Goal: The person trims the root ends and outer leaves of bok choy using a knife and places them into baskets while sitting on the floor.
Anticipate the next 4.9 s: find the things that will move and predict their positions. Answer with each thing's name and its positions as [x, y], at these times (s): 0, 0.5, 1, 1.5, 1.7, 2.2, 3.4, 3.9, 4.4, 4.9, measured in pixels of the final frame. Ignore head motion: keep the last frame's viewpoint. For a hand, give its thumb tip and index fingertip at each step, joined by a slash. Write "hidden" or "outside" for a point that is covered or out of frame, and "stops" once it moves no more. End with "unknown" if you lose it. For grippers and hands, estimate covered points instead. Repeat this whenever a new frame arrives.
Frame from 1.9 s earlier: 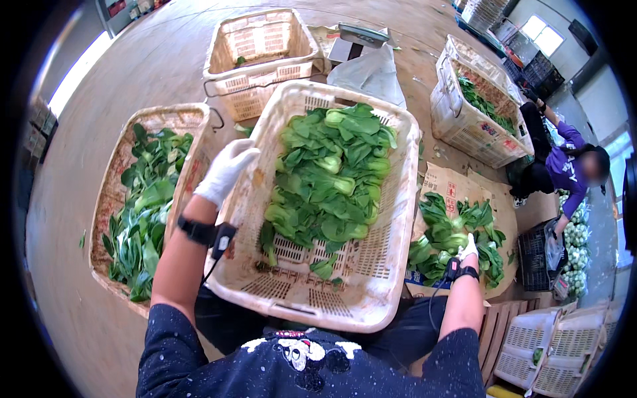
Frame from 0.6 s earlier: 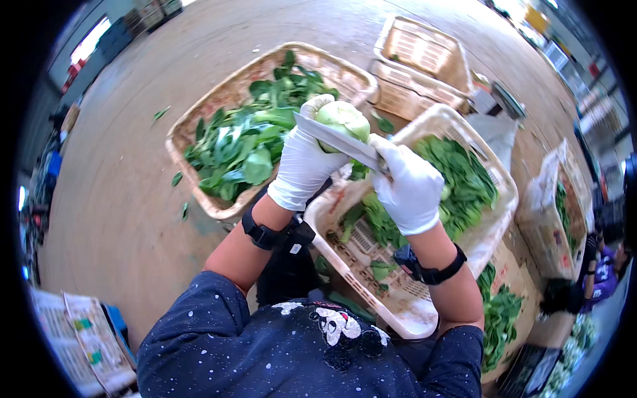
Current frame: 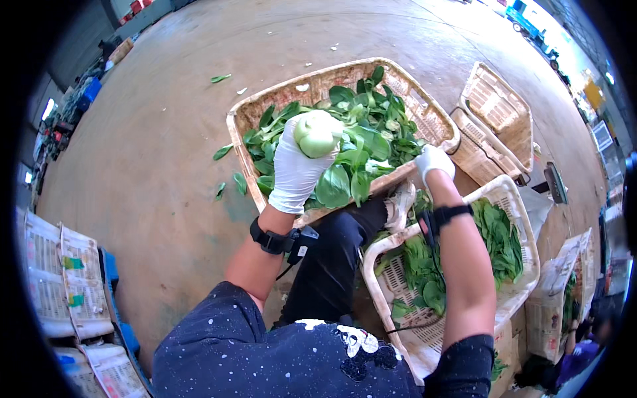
knife with wooden handle: [453, 194] [451, 179] [458, 210] [393, 197] [458, 242] [543, 311] [517, 320] [402, 210] [371, 160] [415, 149]
bok choy head: [320, 139] [400, 216] [416, 235] [377, 201] [379, 180] [505, 285] hidden hidden hidden hidden
bok choy head: hidden hidden hidden hidden hidden hidden [457, 268] [376, 216] [351, 175] [374, 203]
left hand: [343, 151]/[324, 123] [381, 186]/[388, 179] [429, 254]/[440, 211] [392, 209]/[388, 181] [391, 193]/[376, 161] [449, 264]/[466, 220] [494, 297]/[514, 253] [403, 222]/[409, 185] [367, 181]/[362, 143] [370, 169]/[365, 162]
right hand: [419, 155]/[421, 153] [407, 227]/[424, 181] [422, 248]/[435, 199] [419, 202]/[416, 185] [433, 178]/[440, 176] [519, 310]/[524, 300] [507, 324]/[519, 314] [428, 212]/[434, 205] [396, 157]/[403, 157] [391, 183]/[391, 157]

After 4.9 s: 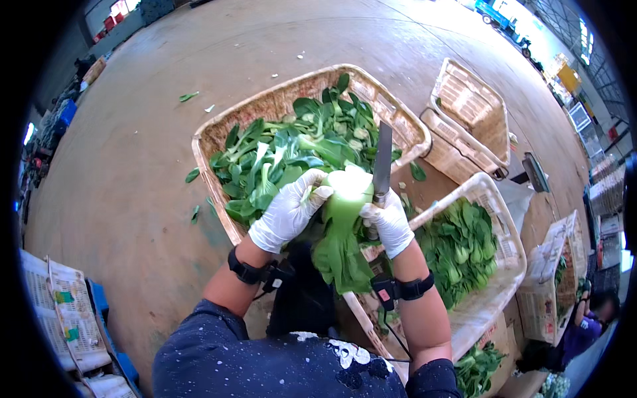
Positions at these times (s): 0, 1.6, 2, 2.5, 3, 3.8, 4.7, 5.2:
knife with wooden handle: [382, 164] hidden [514, 386] [518, 365] hidden hidden [319, 148] [380, 140]
bok choy head: [345, 219] [461, 351] [461, 351] [461, 351] hidden hidden hidden hidden
bok choy head: hidden [501, 256] [498, 251] [490, 249] [491, 251] [505, 289] [312, 158] [302, 159]
bok choy head: hidden hidden [490, 322] [490, 322] [460, 306] hidden hidden hidden
left hand: [333, 192]/[329, 184] [502, 383]/[503, 379] [492, 255]/[493, 252] [474, 251]/[482, 233] [475, 248]/[488, 234] [488, 274]/[485, 265] [337, 170]/[310, 137] [325, 175]/[303, 144]
right hand: [358, 204]/[357, 173] [493, 374]/[488, 366] [507, 386]/[511, 377] [509, 368]/[509, 360] [457, 314]/[467, 309] [517, 334]/[517, 332] [349, 157]/[357, 154] [360, 171]/[370, 149]

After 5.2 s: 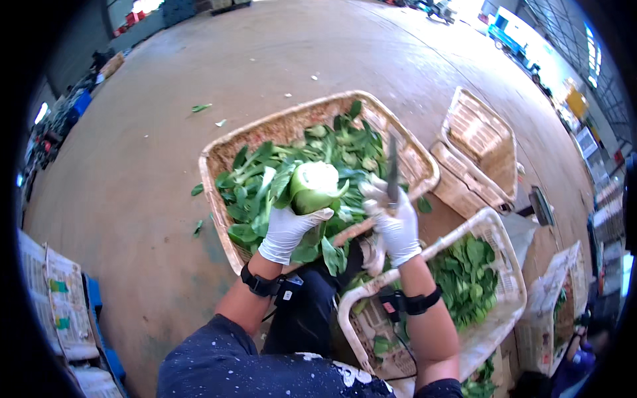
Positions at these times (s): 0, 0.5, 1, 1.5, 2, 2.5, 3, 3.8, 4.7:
knife with wooden handle: [393, 177] [391, 209] [403, 113] [298, 232] [298, 221] [392, 181] [420, 123] hidden [511, 374]
white plastic basket of whole bok choy: [438, 298] [438, 298] [438, 298] [438, 298] [438, 298] [438, 298] [438, 298] [423, 307] [437, 313]
bok choy head: [313, 196] [343, 283] [306, 253] [291, 228] [294, 215] [280, 233] [297, 266] [479, 396] hidden
left hand: [334, 212]/[315, 176] [315, 147]/[317, 156] [301, 247]/[311, 203] [324, 242]/[297, 201] [323, 233]/[295, 196] [318, 248]/[273, 198] [304, 257]/[284, 217] [363, 381]/[363, 368] [474, 302]/[474, 295]
right hand: [371, 208]/[382, 185] [361, 254]/[368, 221] [393, 147]/[402, 131] [333, 236]/[337, 228] [329, 222]/[334, 221] [357, 219]/[362, 201] [375, 183]/[409, 148] outside [496, 380]/[496, 374]

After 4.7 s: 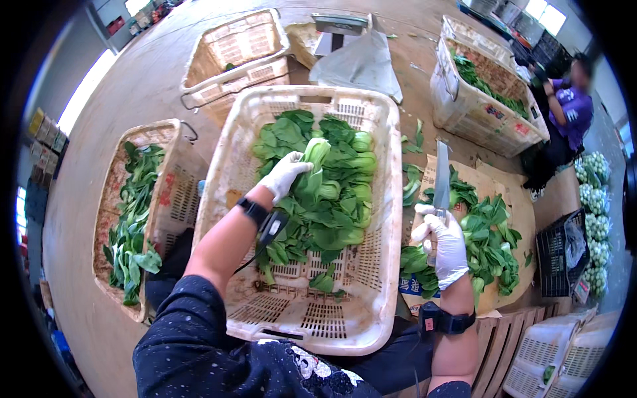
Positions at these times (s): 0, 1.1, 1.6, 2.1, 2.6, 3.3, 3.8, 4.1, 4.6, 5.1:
knife with wooden handle: [441, 189] [116, 251] [98, 254] [110, 264] [429, 183] [519, 218] [518, 219] [504, 217] [244, 199] [109, 298]
bok choy head: [313, 169] [103, 284] [127, 298] [142, 298] [383, 241] hidden hidden hidden hidden hidden
bok choy head: hidden hidden hidden hidden [261, 149] [261, 149] [279, 140] [269, 138] [233, 260] [114, 303]
left hand: [309, 168]/[307, 162] [109, 277]/[98, 273] [117, 296]/[118, 268] [122, 283]/[124, 268] [116, 222]/[117, 217] [109, 228]/[96, 225] [262, 137]/[277, 140] [271, 133]/[254, 134] [222, 275]/[208, 214] [126, 297]/[112, 277]
right hand: [424, 216]/[417, 209] [128, 234]/[123, 228] [118, 283]/[116, 268] [124, 284]/[125, 254] [410, 209]/[406, 199] [505, 236]/[497, 216] [498, 239]/[496, 227] [484, 232]/[482, 221] [238, 248]/[244, 228] [118, 290]/[108, 278]

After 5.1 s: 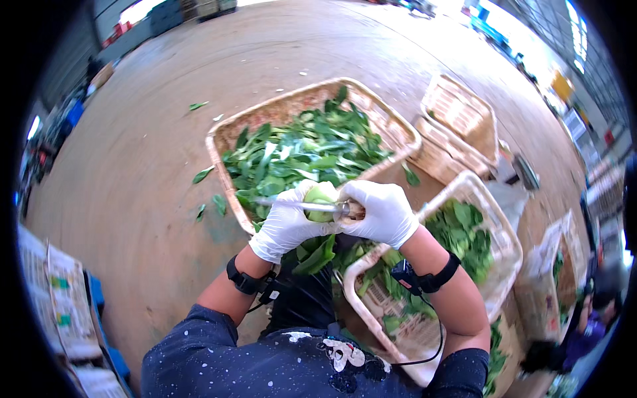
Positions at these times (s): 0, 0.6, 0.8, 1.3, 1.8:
knife with wooden handle: [309, 206] [342, 113] [280, 173] [337, 159] [410, 201]
bok choy head: [318, 219] [229, 174] [259, 193] [256, 180] [355, 278]
left hand: [340, 229]/[329, 194] [239, 177]/[242, 155] [276, 193]/[269, 166] [279, 194]/[258, 164] [247, 150]/[254, 155]
right hand: [341, 218]/[344, 198] [335, 131]/[337, 119] [307, 177]/[294, 157] [335, 167]/[345, 169] [379, 219]/[373, 209]

